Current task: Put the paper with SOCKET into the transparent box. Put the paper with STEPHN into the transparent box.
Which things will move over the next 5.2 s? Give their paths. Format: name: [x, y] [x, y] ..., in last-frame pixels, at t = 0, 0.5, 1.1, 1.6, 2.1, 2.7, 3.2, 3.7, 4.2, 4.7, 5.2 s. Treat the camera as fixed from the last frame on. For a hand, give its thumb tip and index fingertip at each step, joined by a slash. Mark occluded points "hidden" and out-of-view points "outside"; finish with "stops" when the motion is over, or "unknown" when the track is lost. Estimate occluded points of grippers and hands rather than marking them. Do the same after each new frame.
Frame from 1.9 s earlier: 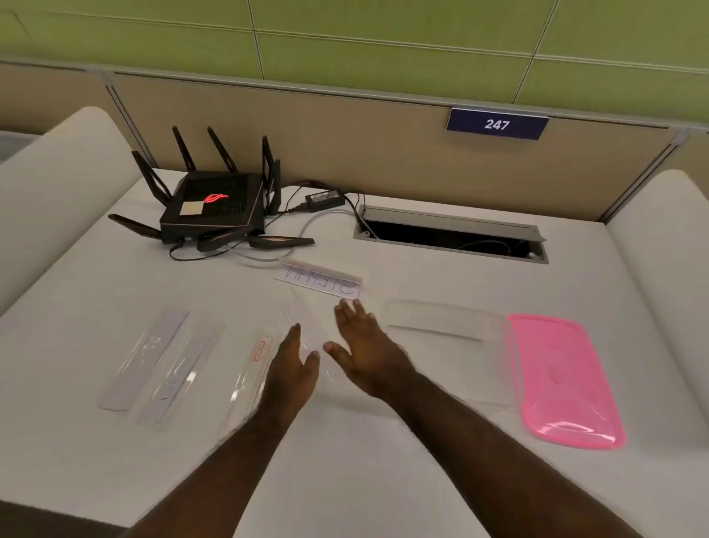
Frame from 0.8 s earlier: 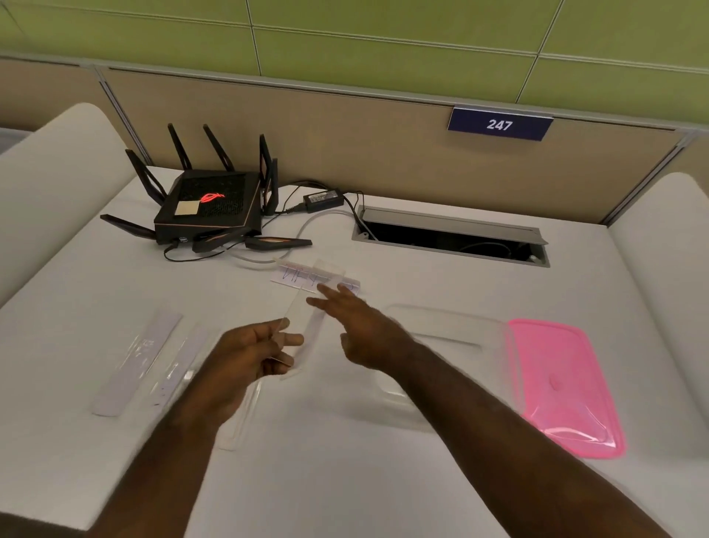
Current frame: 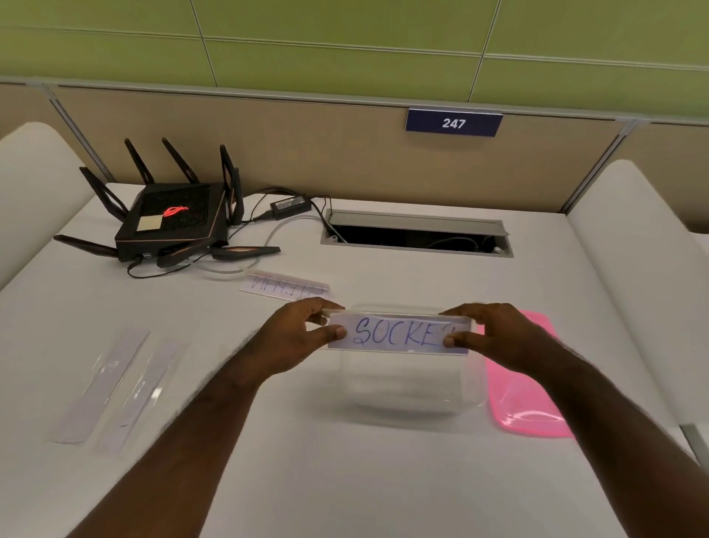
SOCKET paper label in clear holder: [399, 333] [419, 361] [407, 383] [406, 388] stops
STEPHN paper label in clear holder: [285, 287] [285, 287] [285, 287] [285, 287] [285, 287] [292, 289] [291, 286] [278, 285] [306, 330] [356, 348] [410, 329]
left hand: [343, 329]/[343, 309] [375, 355]/[368, 334] [351, 373]/[344, 366] [370, 369]/[354, 356] [324, 301]/[317, 281] [274, 289]/[258, 264] [277, 277]/[255, 266] [268, 286]/[259, 272] [291, 318]/[307, 305] [331, 324]/[347, 326] [372, 329]/[373, 309]
right hand: [444, 341]/[439, 318] [463, 362]/[461, 340] [443, 383]/[453, 363] [430, 390]/[445, 365] [385, 290]/[385, 271] [318, 291]/[323, 272] [328, 274]/[325, 278] [301, 290]/[285, 283] [350, 315]/[334, 277] [397, 344]/[388, 317] [446, 334]/[450, 311]

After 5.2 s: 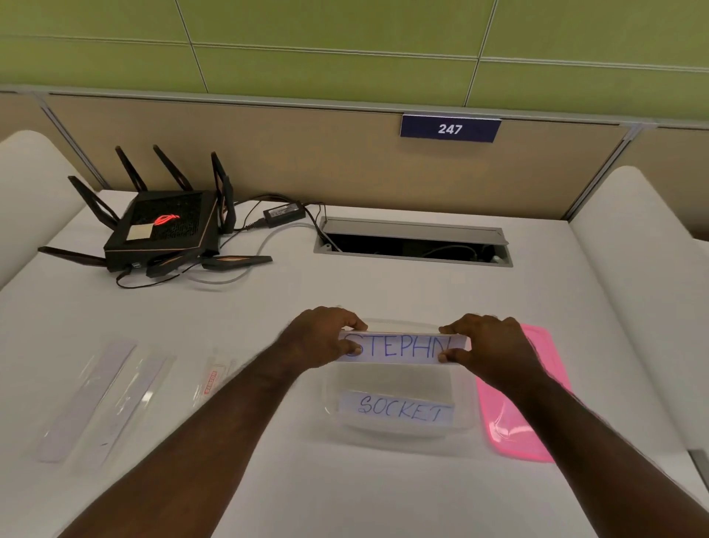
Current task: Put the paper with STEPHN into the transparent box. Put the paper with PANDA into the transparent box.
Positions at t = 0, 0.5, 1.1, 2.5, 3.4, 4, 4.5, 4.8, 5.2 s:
STEPHN paper label in clear holder: [401, 346] [395, 363] [392, 369] [395, 372] [395, 372] [395, 372] hidden hidden hidden
PANDA paper label in clear holder: [209, 385] [209, 385] [209, 385] [197, 394] [350, 343] [400, 360] [395, 370] stops
left hand: [360, 347]/[362, 325] [352, 353]/[352, 344] [361, 340]/[370, 333] [163, 444]/[177, 430] [303, 356]/[301, 324] [361, 360]/[355, 336] [346, 370]/[342, 360] [355, 347]/[354, 331] [239, 375]/[221, 343]
right hand: [438, 353]/[443, 328] [437, 373]/[446, 365] [413, 356]/[426, 344] [243, 404]/[212, 362] [397, 347]/[396, 315] [433, 371]/[444, 348] [430, 375]/[443, 363] [406, 346]/[415, 332] [297, 332]/[294, 304]

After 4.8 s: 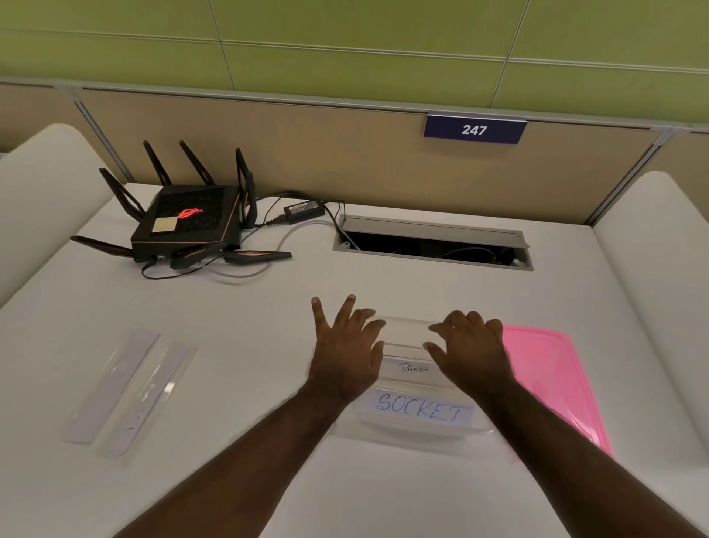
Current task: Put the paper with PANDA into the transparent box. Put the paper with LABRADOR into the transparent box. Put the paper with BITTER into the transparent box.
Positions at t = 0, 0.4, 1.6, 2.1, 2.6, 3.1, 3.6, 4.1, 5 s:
LABRADOR paper label in clear holder: [148, 398] [148, 398] [173, 372] [256, 337] [387, 345] [417, 395] [413, 406] stops
left hand: [378, 344]/[377, 328] [264, 367]/[246, 335] [131, 416]/[142, 402] [205, 360]/[204, 336] [338, 337]/[339, 314] [377, 388]/[369, 368] [382, 380]/[377, 366] [285, 359]/[276, 323] [85, 447]/[61, 421]
right hand: [428, 346]/[437, 332] [321, 327]/[318, 299] [215, 377]/[186, 338] [301, 336]/[289, 300] [426, 347]/[422, 321] [450, 405]/[457, 375] [434, 407]/[445, 375] [367, 325]/[366, 300] [141, 408]/[123, 362]

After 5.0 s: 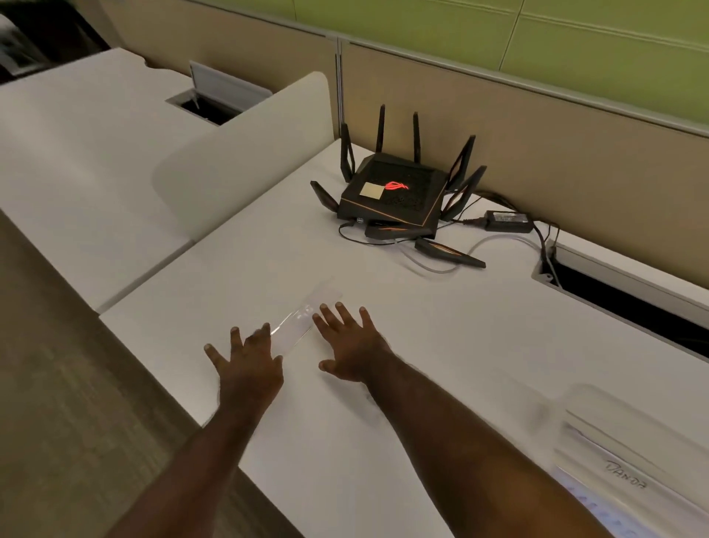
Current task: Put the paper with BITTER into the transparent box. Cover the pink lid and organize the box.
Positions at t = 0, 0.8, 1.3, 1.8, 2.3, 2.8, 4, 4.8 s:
BITTER paper label in clear holder: [294, 323] [401, 357] [582, 410] outside outside outside outside hidden
pink plastic lid: outside outside outside outside outside outside outside [633, 489]
left hand: [273, 372]/[262, 340] [353, 363]/[365, 357] [493, 386]/[495, 347] [621, 432]/[610, 395] [582, 444]/[564, 412] outside/[708, 450] outside [585, 453]/[576, 434]
right hand: [320, 361]/[318, 312] [440, 348]/[426, 307] [615, 422]/[606, 381] outside [695, 516]/[708, 496] outside outside outside

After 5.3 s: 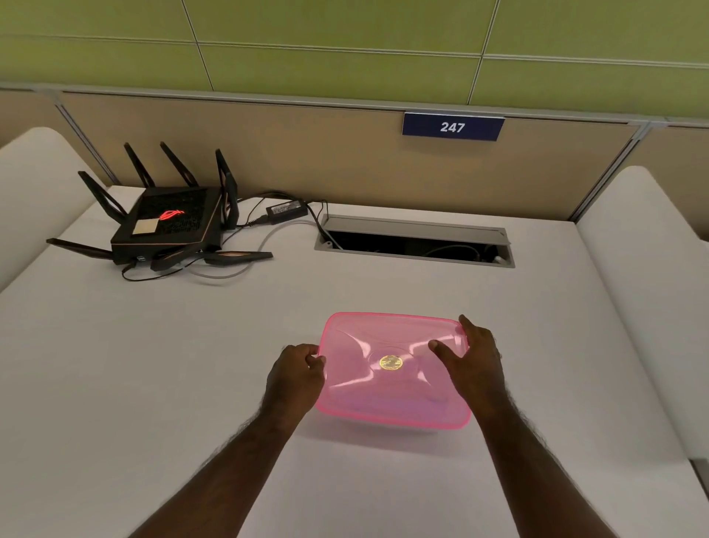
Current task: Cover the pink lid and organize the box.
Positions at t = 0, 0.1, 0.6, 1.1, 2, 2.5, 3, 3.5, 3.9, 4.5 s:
left hand: [317, 355]/[318, 348] [318, 354]/[318, 346] [326, 327]/[327, 314] [330, 303]/[323, 319] [333, 306]/[328, 316] [444, 427]/[443, 351] [444, 425]/[449, 350] [446, 412]/[436, 344] [325, 392]/[321, 405] [323, 388]/[323, 401]
right hand: [432, 343]/[461, 319] [432, 343]/[459, 320] [446, 329]/[444, 339] [450, 317]/[448, 338] [452, 345]/[452, 344] [455, 401]/[457, 405] stops

